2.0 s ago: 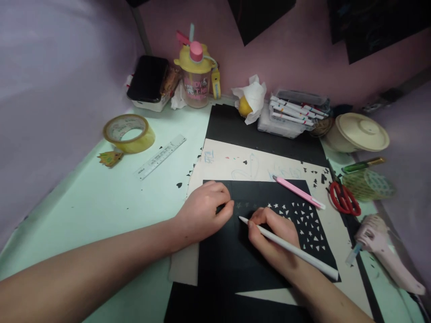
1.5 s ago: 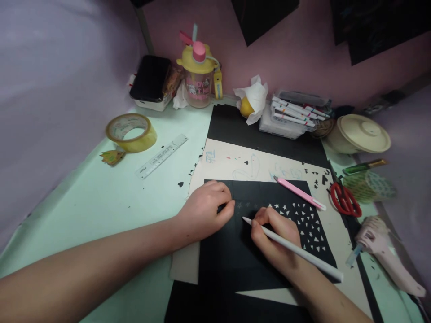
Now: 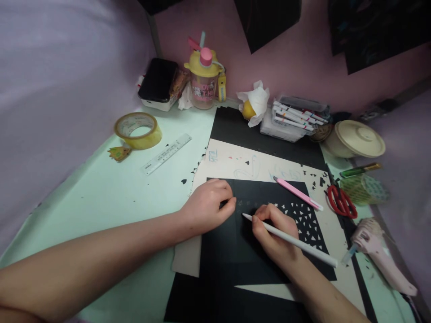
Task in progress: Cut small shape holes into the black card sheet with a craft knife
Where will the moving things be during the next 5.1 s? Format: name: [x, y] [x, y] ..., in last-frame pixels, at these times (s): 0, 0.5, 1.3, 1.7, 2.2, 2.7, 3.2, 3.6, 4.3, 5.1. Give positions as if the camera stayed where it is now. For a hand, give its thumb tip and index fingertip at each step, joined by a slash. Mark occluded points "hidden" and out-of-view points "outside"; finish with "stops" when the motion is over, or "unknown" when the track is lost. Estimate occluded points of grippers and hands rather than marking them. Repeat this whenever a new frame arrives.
white pen: [290, 239] [291, 238] [308, 230] [300, 217] [302, 222] [302, 232] [289, 221] [291, 214] [288, 220] [286, 220]
black card sheet with cut-out shapes: [265, 229] [265, 229] [265, 233] [268, 235] [269, 229] [261, 219] stops
left hand: [234, 198]/[232, 207] [235, 199]/[232, 207] [234, 198]/[233, 208] [235, 200]/[232, 209] [273, 288]/[267, 265] [262, 302]/[270, 242] stops
right hand: [254, 219]/[261, 228] [255, 218]/[262, 228] [269, 206]/[273, 216] [273, 199]/[270, 197] [275, 211]/[271, 214] [272, 214]/[268, 213] [265, 209]/[265, 213] [267, 203]/[264, 204] [264, 210]/[260, 213] [264, 210]/[259, 213]

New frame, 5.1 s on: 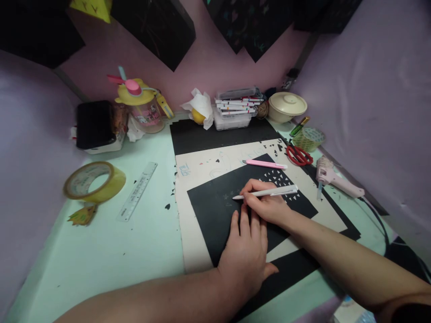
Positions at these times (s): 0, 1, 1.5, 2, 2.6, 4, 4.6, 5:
white pen: [265, 193] [265, 195] [265, 195] [267, 193] [266, 191] [278, 186] [274, 192] [274, 192]
right hand: [247, 194]/[243, 199] [246, 195]/[245, 200] [246, 196]/[246, 201] [248, 195]/[249, 201] [247, 194]/[246, 198] [254, 192]/[254, 193] [253, 195]/[257, 198] [252, 195]/[256, 198]

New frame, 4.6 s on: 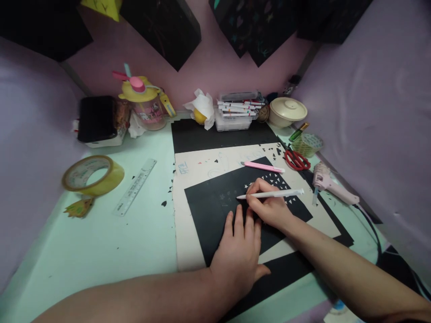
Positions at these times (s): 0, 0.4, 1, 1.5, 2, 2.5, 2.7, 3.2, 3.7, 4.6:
white pen: [270, 195] [270, 194] [267, 195] [270, 194] [271, 194] [270, 194] [270, 194] [272, 195] [273, 195] [290, 188]
right hand: [249, 197]/[252, 200] [248, 196]/[252, 200] [247, 196]/[248, 200] [249, 197]/[254, 201] [248, 195]/[253, 200] [248, 195]/[252, 200] [248, 194]/[252, 199] [249, 196]/[254, 201] [251, 196]/[257, 200] [261, 185]/[261, 185]

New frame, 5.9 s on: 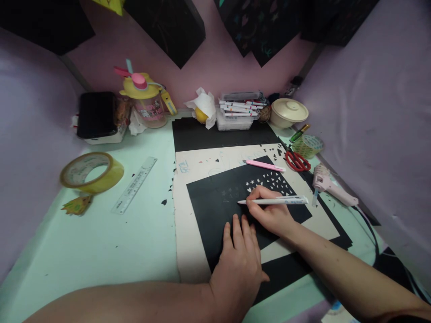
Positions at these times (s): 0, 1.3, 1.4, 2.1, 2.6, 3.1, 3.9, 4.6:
left hand: [267, 275]/[253, 226] [267, 274]/[253, 226] [267, 274]/[253, 226] [268, 273]/[253, 226] [268, 273]/[253, 227] [268, 273]/[253, 227] [267, 274]/[252, 228] [270, 286]/[252, 234]
right hand: [250, 201]/[251, 206] [248, 203]/[251, 208] [249, 203]/[252, 208] [250, 201]/[251, 206] [249, 200]/[251, 206] [250, 201]/[253, 206] [250, 203]/[253, 208] [247, 210]/[249, 215]

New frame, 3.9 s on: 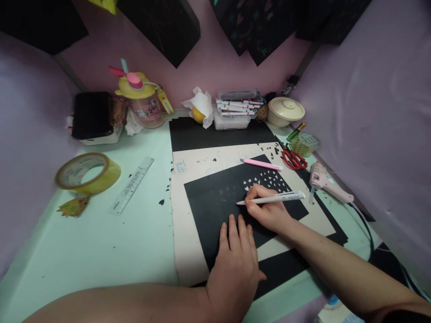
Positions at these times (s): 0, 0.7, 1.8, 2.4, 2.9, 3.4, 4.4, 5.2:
white pen: [271, 199] [267, 207] [268, 206] [265, 206] [268, 206] [268, 206] [269, 207] [276, 205]
left hand: [265, 272]/[250, 227] [267, 283]/[249, 232] stops

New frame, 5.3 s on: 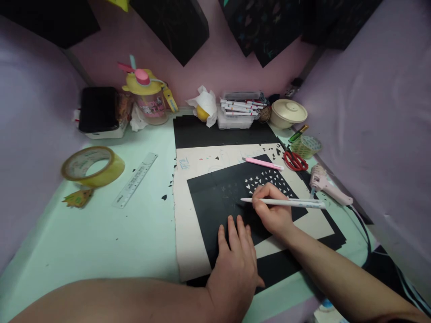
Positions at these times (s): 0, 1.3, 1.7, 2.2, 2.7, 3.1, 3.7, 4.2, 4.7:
white pen: [283, 202] [268, 198] [267, 200] stops
black card sheet with cut-out shapes: [244, 203] [242, 192] stops
right hand: [253, 198]/[259, 204] [246, 200]/[247, 204] [246, 202]/[246, 205] [244, 202]/[245, 206] [245, 204]/[246, 209] [246, 203]/[248, 208] [245, 202]/[246, 207] [246, 201]/[248, 206] [246, 205]/[249, 210]

